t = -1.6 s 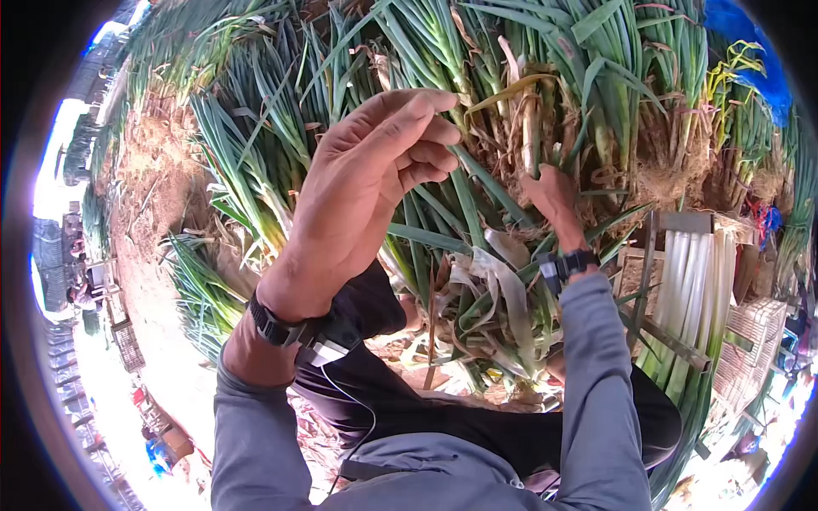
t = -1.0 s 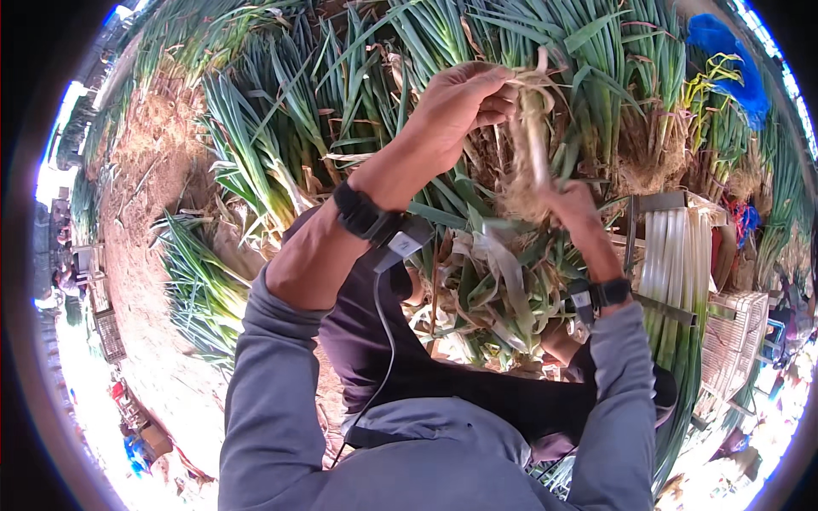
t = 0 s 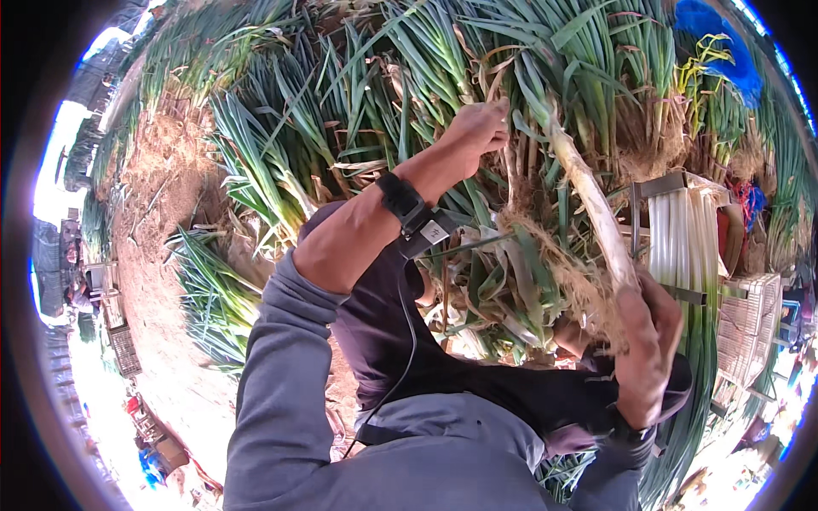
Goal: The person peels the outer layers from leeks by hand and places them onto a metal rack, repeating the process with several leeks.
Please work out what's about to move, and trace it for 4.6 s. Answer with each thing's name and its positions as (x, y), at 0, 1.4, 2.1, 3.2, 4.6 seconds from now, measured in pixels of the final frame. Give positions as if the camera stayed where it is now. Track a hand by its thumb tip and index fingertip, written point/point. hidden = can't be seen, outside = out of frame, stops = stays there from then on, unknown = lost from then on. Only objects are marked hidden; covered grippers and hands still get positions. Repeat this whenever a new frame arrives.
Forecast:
long leek with white shaft: (552, 128) (494, 108) (466, 102) (475, 97) (470, 77)
left hand: (507, 100)/(507, 118) (471, 35)/(496, 36) (451, 43)/(461, 38) (453, 37)/(456, 35) (466, 60)/(470, 47)
right hand: (631, 287)/(616, 292) (539, 179)/(538, 162) (519, 315)/(522, 312) (551, 160)/(549, 164) (494, 153)/(501, 147)

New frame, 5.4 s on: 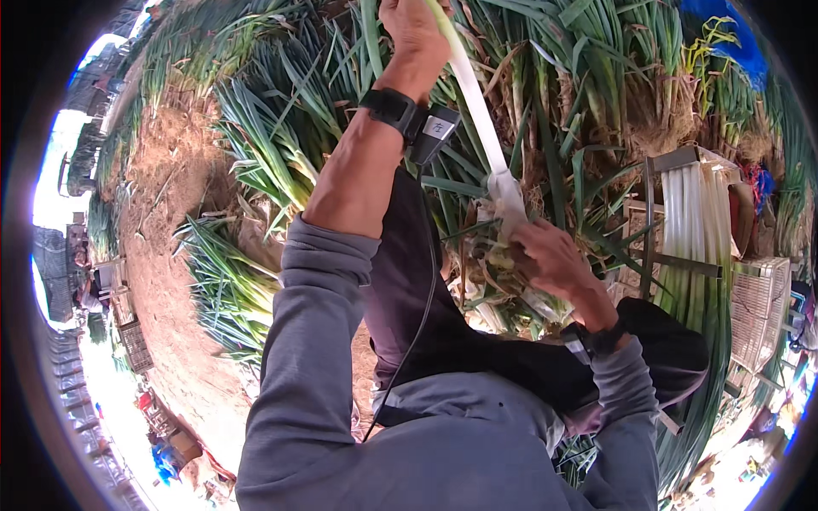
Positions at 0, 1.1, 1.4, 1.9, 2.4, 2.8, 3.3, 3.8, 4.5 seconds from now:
long leek with white shaft: (454, 49) (420, 49) (406, 59) (410, 33) (528, 80) (542, 96) (478, 73) (506, 67) (513, 72)
left hand: outside (337, 21)/(362, 17) (341, 30)/(364, 32) (368, 3)/(381, 8) (522, 24)/(528, 28) (550, 31)/(565, 35) outside (504, 16)/(501, 6) (521, 18)/(510, 11)
right hand: (516, 255)/(518, 243) (500, 134)/(495, 120) (530, 217)/(530, 240) (571, 242)/(581, 234) (531, 53)/(536, 45) (554, 65)/(555, 61) (558, 250)/(566, 237) (511, 105)/(526, 92) (535, 119)/(539, 107)

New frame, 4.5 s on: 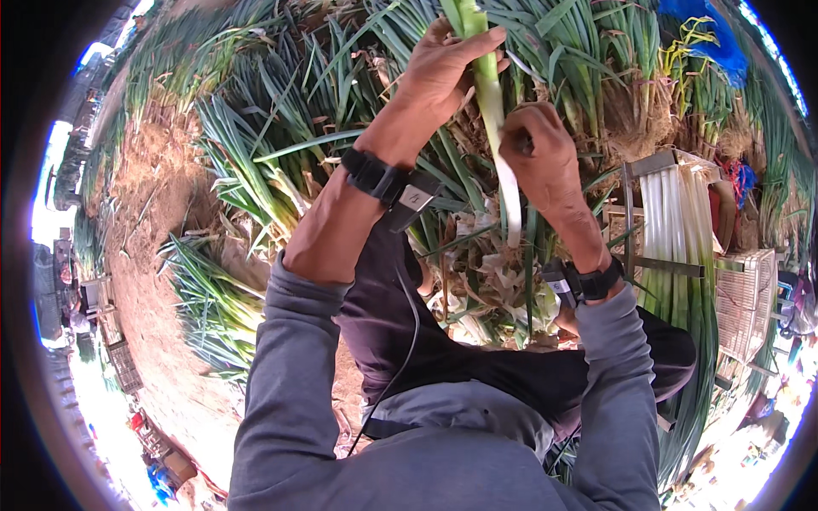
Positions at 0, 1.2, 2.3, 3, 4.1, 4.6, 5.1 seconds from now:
long leek with white shaft: (488, 89) (494, 100) (442, 81) (479, 85) (539, 76) hidden (702, 288)
left hand: (496, 34)/(486, 27) (493, 23)/(481, 16) (408, 2)/outside (470, 21)/(465, 20) (532, 64)/(548, 64) (507, 52)/(518, 62) (568, 92)/(571, 100)
right hand: (511, 135)/(515, 124) (499, 133)/(504, 124) (474, 161)/(488, 139) (502, 145)/(508, 142) (592, 89)/(577, 81) unknown

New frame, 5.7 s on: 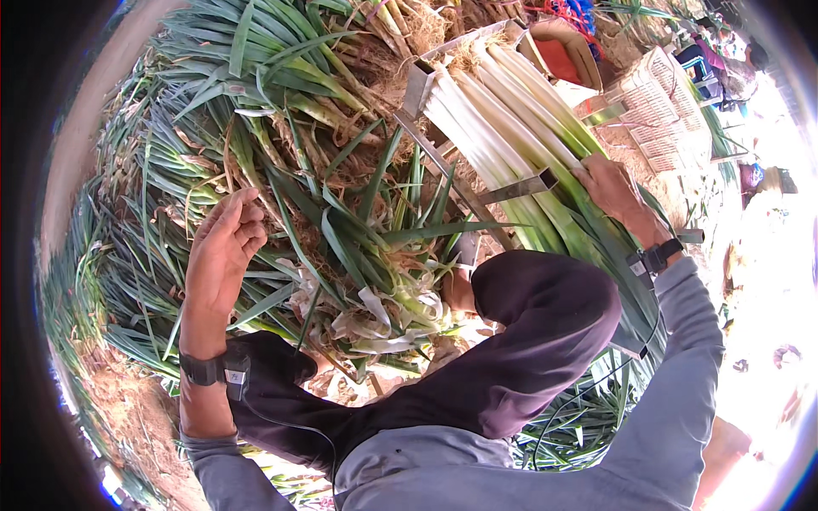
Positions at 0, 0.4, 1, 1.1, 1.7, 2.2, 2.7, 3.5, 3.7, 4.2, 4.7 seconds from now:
thick leek with brownish skin: hidden hidden hidden hidden (288, 112) (288, 112) (309, 110) (154, 297) (132, 323) (169, 370) (178, 376)
left hand: (233, 203)/(253, 192) (243, 202)/(264, 192) (267, 208)/(286, 204) (264, 208)/(283, 203) (173, 258)/(189, 239) (127, 306)/(138, 282) (145, 301)/(159, 284) (134, 267)/(149, 261) (100, 335)/(103, 318) (147, 365)/(152, 366) (202, 386)/(198, 388)
right hand: (576, 170)/(587, 171) (564, 155)/(574, 157) (607, 192)/(621, 195) (600, 191)/(615, 197) (547, 79)/(547, 68) (327, 136)/(334, 128) (362, 149)/(367, 135) (240, 295)/(217, 285) (259, 282)/(247, 257) (311, 227)/(314, 210) (303, 237)/(308, 220)

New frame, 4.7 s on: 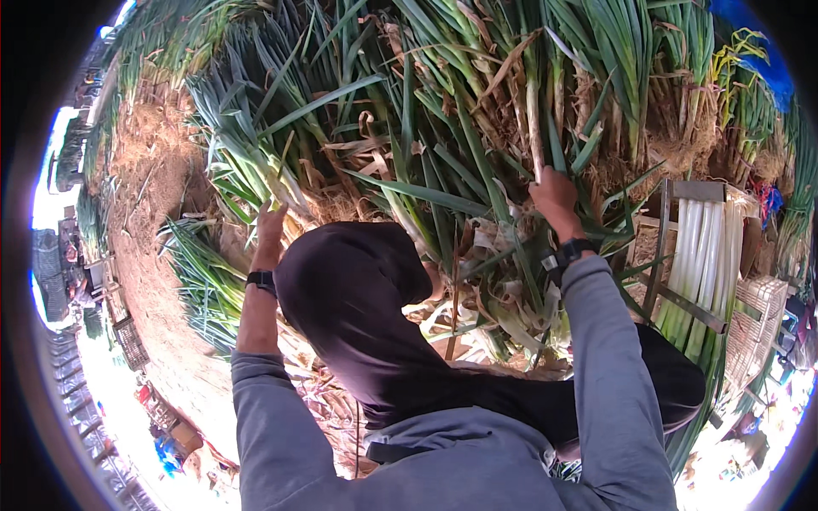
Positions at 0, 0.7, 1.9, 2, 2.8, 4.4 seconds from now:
leek with bushy roots: (532, 83) (631, 85) (550, 123) (550, 123) (495, 72) (435, 32)
left hand: (283, 202)/(272, 199) outside/(445, 17) (557, 62)/(581, 60) (561, 62)/(584, 62) (449, 17)/(457, 13) (408, 22)/outside
right hand: (530, 184)/(544, 177) (660, 259)/(651, 222) (560, 112)/(570, 103) (558, 114)/(569, 106) (571, 253)/(577, 238) (509, 103)/(507, 79)

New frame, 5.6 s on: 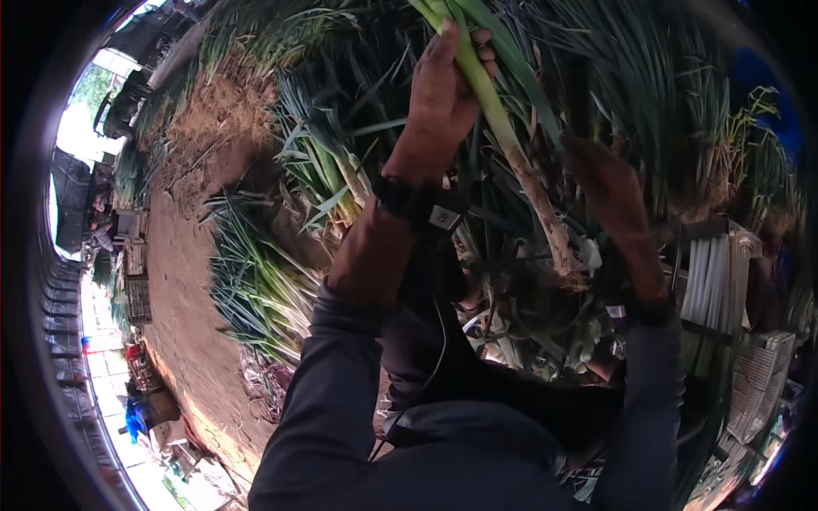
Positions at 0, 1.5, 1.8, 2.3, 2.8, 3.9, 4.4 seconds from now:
leek with bushy roots: (483, 89) (487, 87) (487, 92) (496, 91) (499, 96) (525, 119) (522, 115)
left hand: (440, 26)/(463, 23) (456, 18)/(475, 22) (465, 20)/(471, 22) (469, 43)/(471, 43) (467, 31)/(465, 32) (503, 41)/(502, 40) (499, 37)/(497, 32)
right hand: (569, 168)/(566, 150) (566, 221)/(568, 214) (568, 270)/(571, 263) (541, 186)/(550, 178) (548, 194)/(558, 180) (541, 191)/(546, 191) (557, 211)/(564, 208)

